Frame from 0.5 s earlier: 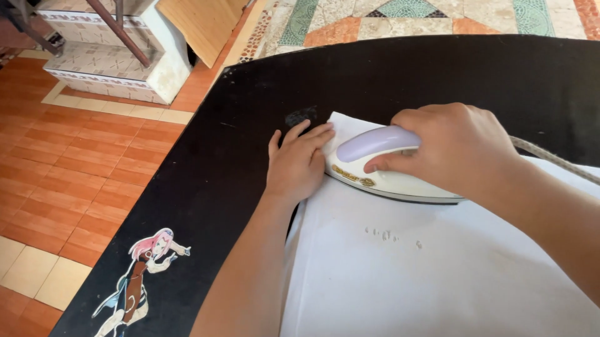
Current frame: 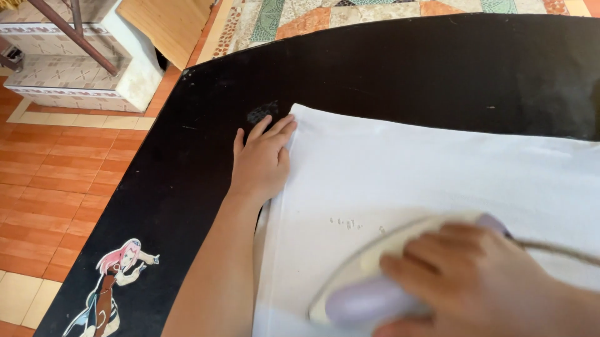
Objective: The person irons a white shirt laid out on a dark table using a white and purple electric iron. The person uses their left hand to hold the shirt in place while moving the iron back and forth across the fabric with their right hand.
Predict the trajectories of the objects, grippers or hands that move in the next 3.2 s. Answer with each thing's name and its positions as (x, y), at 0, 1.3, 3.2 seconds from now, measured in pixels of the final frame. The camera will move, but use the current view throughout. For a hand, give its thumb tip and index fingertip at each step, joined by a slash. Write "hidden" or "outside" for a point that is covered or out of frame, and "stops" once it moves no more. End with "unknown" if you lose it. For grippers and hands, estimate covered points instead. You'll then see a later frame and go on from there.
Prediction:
white and purple electric iron: (408, 279) outside outside
left hand: (278, 147)/(295, 124) (265, 151)/(287, 127) (262, 147)/(282, 141)
right hand: (373, 323)/(392, 270) outside outside

